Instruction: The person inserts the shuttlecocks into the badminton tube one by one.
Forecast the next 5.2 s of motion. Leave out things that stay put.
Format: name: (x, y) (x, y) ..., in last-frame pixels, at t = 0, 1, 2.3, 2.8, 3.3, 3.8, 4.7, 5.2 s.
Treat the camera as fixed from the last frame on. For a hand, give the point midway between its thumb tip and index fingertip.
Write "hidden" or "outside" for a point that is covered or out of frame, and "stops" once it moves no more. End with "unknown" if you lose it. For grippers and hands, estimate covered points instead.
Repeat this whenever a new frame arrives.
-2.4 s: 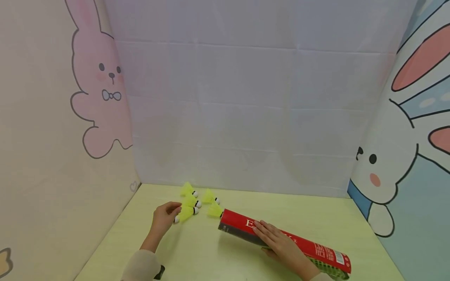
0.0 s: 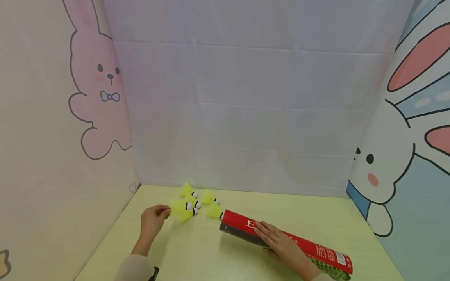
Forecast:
yellow shuttlecock: (180, 208) (209, 215) hidden hidden hidden hidden hidden hidden
left hand: (169, 210) (200, 216) (214, 224) (216, 225) (205, 216) (204, 208) (206, 216) (206, 217)

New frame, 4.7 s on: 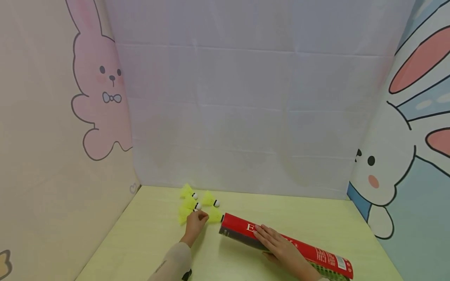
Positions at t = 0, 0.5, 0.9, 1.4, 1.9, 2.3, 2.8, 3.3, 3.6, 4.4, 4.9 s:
left hand: (207, 217) (206, 218) (204, 215) (201, 212) (203, 214) (209, 218) (213, 222) (216, 224) (219, 225) (211, 223) (185, 211)

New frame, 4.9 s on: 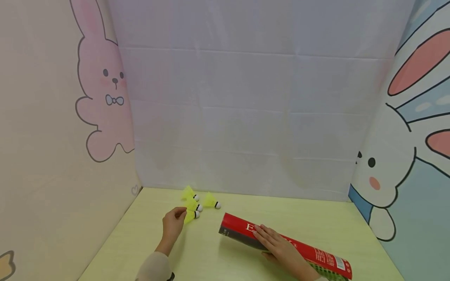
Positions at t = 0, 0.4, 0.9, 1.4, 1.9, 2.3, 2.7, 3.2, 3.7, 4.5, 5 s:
yellow shuttlecock: (191, 216) (191, 216) (189, 216) (191, 220) (196, 217) (202, 215) (208, 217) (213, 219) (219, 223) hidden hidden
left hand: (186, 211) (179, 216) (182, 220) (183, 220) (187, 219) (192, 217) (196, 218) (205, 221) (212, 224) (218, 229) (218, 228)

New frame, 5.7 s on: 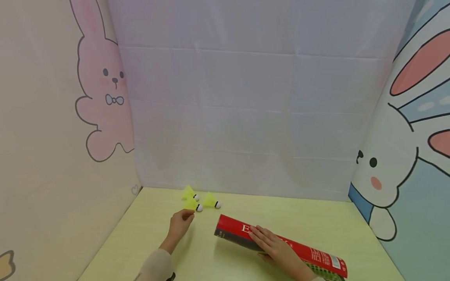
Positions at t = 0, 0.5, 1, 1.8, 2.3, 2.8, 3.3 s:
yellow shuttlecock: (193, 205) (193, 205) (192, 205) (193, 209) (192, 211) (196, 212) (202, 214)
left hand: (193, 214) (182, 206) (183, 205) (184, 211) (182, 211) (186, 213) (191, 216)

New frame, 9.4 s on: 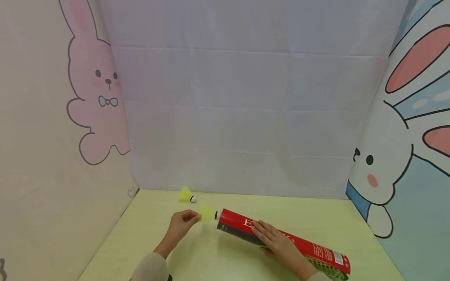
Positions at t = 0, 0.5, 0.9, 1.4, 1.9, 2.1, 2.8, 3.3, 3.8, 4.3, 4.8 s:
yellow shuttlecock: (209, 214) (214, 219) (216, 220) (216, 222) hidden hidden hidden hidden hidden hidden hidden
left hand: (199, 217) (209, 223) (211, 224) (214, 224) (216, 224) (215, 225) (197, 211) (178, 198) (179, 195) (179, 198) (181, 204)

